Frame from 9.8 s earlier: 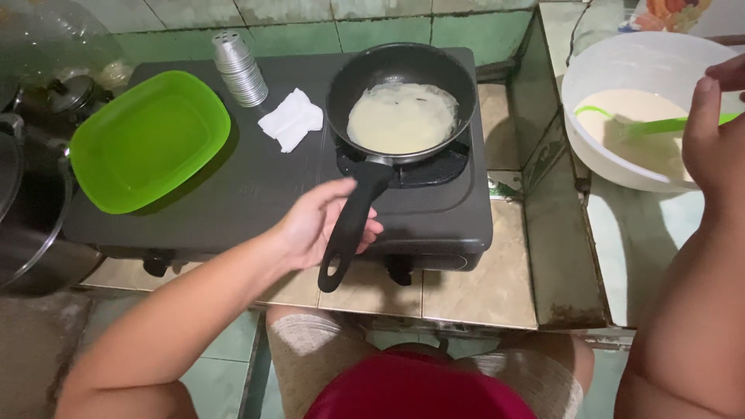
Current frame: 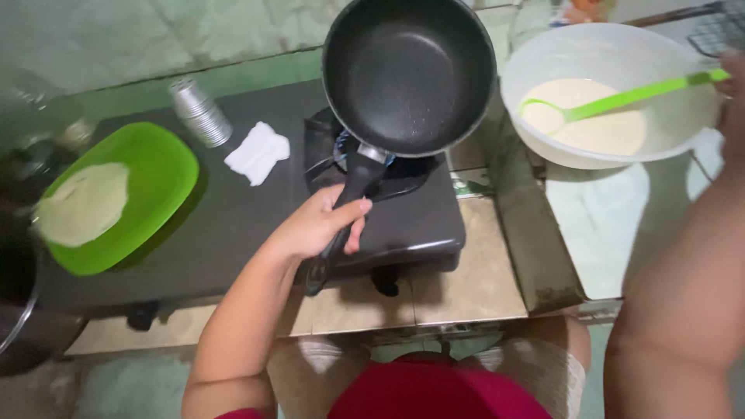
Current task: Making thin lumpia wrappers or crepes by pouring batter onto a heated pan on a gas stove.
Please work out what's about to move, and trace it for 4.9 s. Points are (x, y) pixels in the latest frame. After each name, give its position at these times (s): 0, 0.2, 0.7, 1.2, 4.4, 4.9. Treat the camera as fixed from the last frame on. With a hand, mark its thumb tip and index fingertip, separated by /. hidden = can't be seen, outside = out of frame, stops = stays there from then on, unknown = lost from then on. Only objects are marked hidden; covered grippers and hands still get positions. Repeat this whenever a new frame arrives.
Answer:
black frying pan: (407, 77) (423, 54) (424, 66) (414, 67) (415, 118) (412, 116)
green plastic ladle: (617, 100) (615, 95) (679, 106) (644, 90) hidden (490, 52)
left hand: (367, 202)/(357, 215) (386, 172)/(378, 186) (394, 182)/(386, 193) (381, 189)/(371, 200) (376, 209)/(361, 221) (374, 211)/(359, 225)
right hand: (729, 61)/(710, 66) (710, 67)/(710, 61) outside/(737, 87) outside/(741, 45) unknown

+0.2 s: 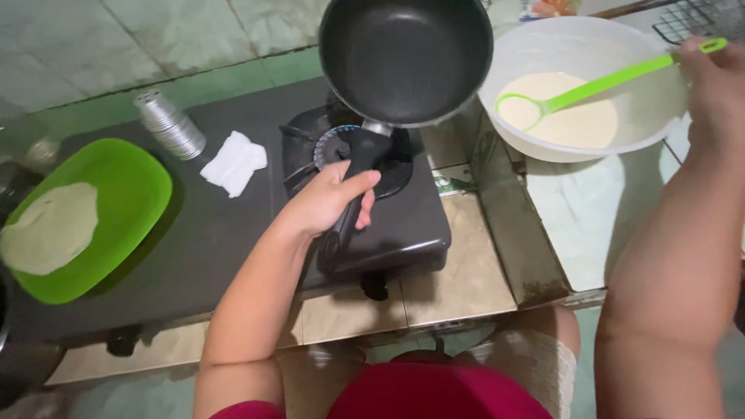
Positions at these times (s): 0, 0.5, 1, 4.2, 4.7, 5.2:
black frying pan: (405, 56) (407, 68) (397, 70) (401, 122) (398, 120) (371, 95)
green plastic ladle: (600, 85) (663, 93) (628, 79) hidden (472, 50) (404, 18)
left hand: (376, 178)/(368, 193) (384, 187)/(377, 199) (372, 196)/(363, 207) (368, 217)/(354, 229) (366, 219)/(352, 233) (347, 225)/(340, 234)
right hand: (691, 52)/(691, 45) outside/(718, 71) (730, 31)/(721, 30) unknown

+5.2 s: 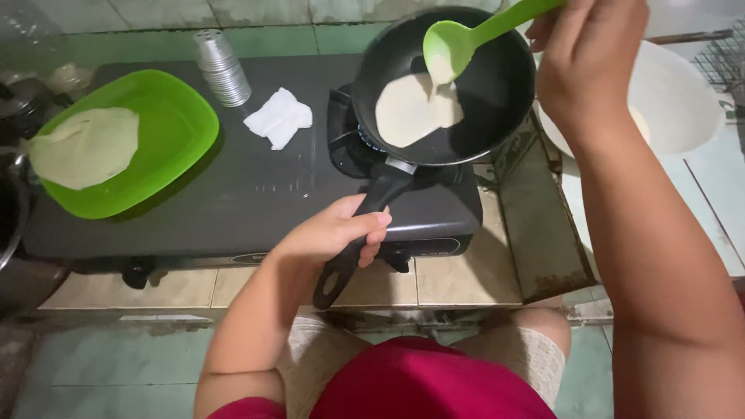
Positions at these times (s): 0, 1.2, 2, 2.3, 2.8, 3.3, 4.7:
black frying pan: (442, 93) (427, 70) (420, 64) (427, 72) (446, 70) (438, 76) (428, 51)
green plastic ladle: (501, 23) outside outside outside (553, 1) outside outside
left hand: (387, 219)/(377, 226) (408, 163)/(398, 180) (419, 165)/(407, 188) (407, 168)/(389, 192) (413, 157)/(394, 174) (432, 168)/(423, 185) (421, 184)/(407, 203)
right hand: outside/(548, 24) outside outside outside outside outside (520, 2)/outside

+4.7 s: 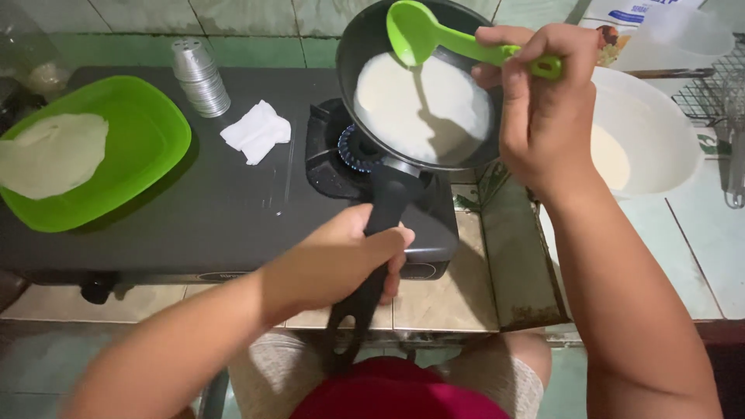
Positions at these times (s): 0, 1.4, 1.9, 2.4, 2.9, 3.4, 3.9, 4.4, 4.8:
black frying pan: (421, 93) (377, 127) (383, 120) stops
green plastic tray: (93, 152) (93, 152) (93, 152) (93, 152) (118, 165) (163, 260) (197, 255) (218, 237) (217, 234)
cooked lumpia wrapper: (52, 154) (52, 154) (52, 154) (52, 154) (66, 172) (114, 276) (155, 275) (190, 258) (191, 254)
left hand: (410, 234)/(395, 250) (376, 216)/(370, 227) (342, 214)/(364, 228) (24, 232)/(5, 240) (97, 228)/(96, 218) (195, 334)/(180, 323) (229, 323)/(213, 315) (133, 281)/(133, 273) (152, 235)/(141, 232)

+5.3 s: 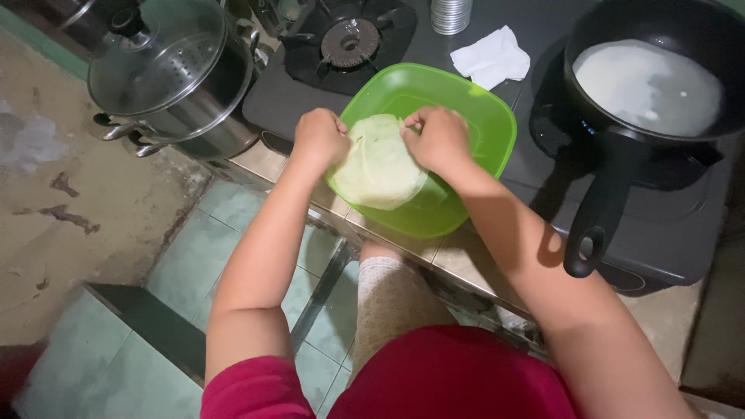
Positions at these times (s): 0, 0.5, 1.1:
cooked lumpia wrapper: (378, 162) (374, 157) (356, 141)
left hand: (342, 134)/(340, 131) (335, 134)/(333, 117) (299, 122)/(301, 102)

